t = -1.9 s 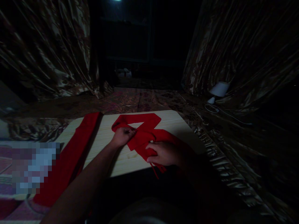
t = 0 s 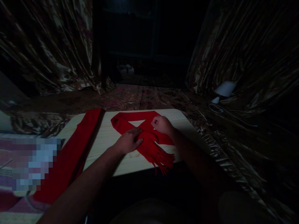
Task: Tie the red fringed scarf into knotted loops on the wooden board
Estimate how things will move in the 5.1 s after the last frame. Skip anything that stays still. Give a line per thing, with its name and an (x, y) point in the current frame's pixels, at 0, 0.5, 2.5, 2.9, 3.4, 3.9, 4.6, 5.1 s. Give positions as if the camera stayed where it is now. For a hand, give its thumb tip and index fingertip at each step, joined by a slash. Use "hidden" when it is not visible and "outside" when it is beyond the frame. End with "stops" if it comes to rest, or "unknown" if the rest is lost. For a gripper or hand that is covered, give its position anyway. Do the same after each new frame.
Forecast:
left hand: (143, 139)/(144, 131) (146, 143)/(146, 133) (146, 143)/(146, 132) (139, 139)/(143, 131) (142, 149)/(146, 140) (139, 150)/(146, 139) (139, 149)/(146, 138) (141, 149)/(145, 139)
right hand: (153, 123)/(153, 124) (149, 125)/(147, 127) (169, 108)/(169, 109) (157, 128)/(156, 125) (160, 137)/(156, 138) (157, 138)/(155, 137) (161, 137)/(157, 136) unknown

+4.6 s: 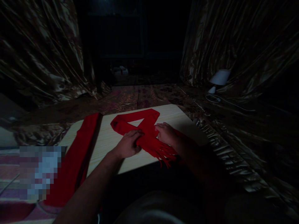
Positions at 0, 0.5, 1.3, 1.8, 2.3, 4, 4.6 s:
red fringed scarf: (147, 134) (148, 134) (146, 132) (147, 131) (146, 132) (143, 126) (144, 126)
left hand: (139, 147)/(144, 135) (140, 146)/(144, 136) (137, 142)/(144, 139) (137, 146)/(143, 139) (138, 147)/(143, 137) (137, 125)/(139, 135) (143, 127)/(141, 138)

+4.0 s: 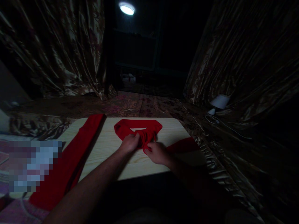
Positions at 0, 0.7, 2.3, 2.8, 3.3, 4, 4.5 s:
red fringed scarf: (145, 135) (146, 135) (147, 135) (144, 139) (144, 141) (144, 144) (135, 142)
left hand: (140, 133)/(139, 143) (145, 136)/(142, 147) (143, 133)/(138, 139) (137, 161)/(144, 150) (134, 155)/(144, 148) (137, 136)/(143, 144) (130, 152)/(128, 153)
right hand: (146, 150)/(148, 153) (145, 141)/(146, 130) (134, 149)/(137, 150) (138, 155)/(138, 155) (145, 161)/(144, 160) unknown

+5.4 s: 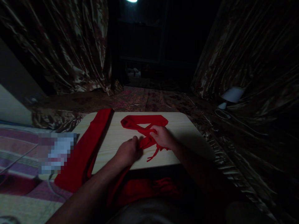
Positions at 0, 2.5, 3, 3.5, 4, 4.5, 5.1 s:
red fringed scarf: (145, 136) (151, 136) (152, 136) (150, 136) (146, 138) (142, 139) (141, 140)
left hand: (139, 151)/(138, 144) (152, 135)/(148, 137) (152, 139)/(153, 135) (149, 138)/(148, 137) (142, 143)/(143, 143) unknown
right hand: (151, 132)/(148, 133) (154, 132)/(149, 129) (156, 132)/(152, 131) (156, 136)/(152, 135) (153, 142)/(150, 139) (149, 149)/(147, 146) (148, 152)/(146, 147)

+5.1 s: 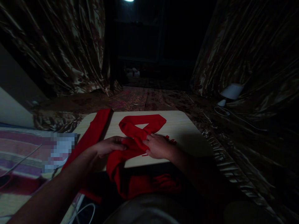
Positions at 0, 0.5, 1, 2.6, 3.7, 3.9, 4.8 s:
red fringed scarf: (140, 138) (139, 139) (146, 135) (154, 129) stops
left hand: (128, 150)/(132, 147) (104, 155)/(111, 152) (134, 121)/(142, 128) (144, 124)/(152, 133) (147, 127)/(153, 134) (147, 127)/(153, 133) (147, 128)/(150, 129)
right hand: (147, 150)/(145, 145) (147, 151)/(144, 144) (150, 147)/(152, 149) (173, 118)/(171, 116) (185, 115)/(185, 115) (180, 112)/(180, 113) (168, 115)/(167, 112)

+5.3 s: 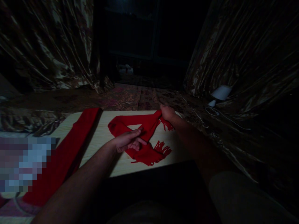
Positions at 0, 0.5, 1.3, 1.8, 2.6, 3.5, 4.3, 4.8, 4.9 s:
left hand: (141, 131)/(143, 130) (141, 132)/(143, 130) (142, 133)/(143, 131) (142, 133)/(143, 131) (142, 134)/(142, 131) (142, 134)/(143, 132) (136, 131)/(137, 126) (143, 147)/(144, 134) (142, 146)/(142, 134)

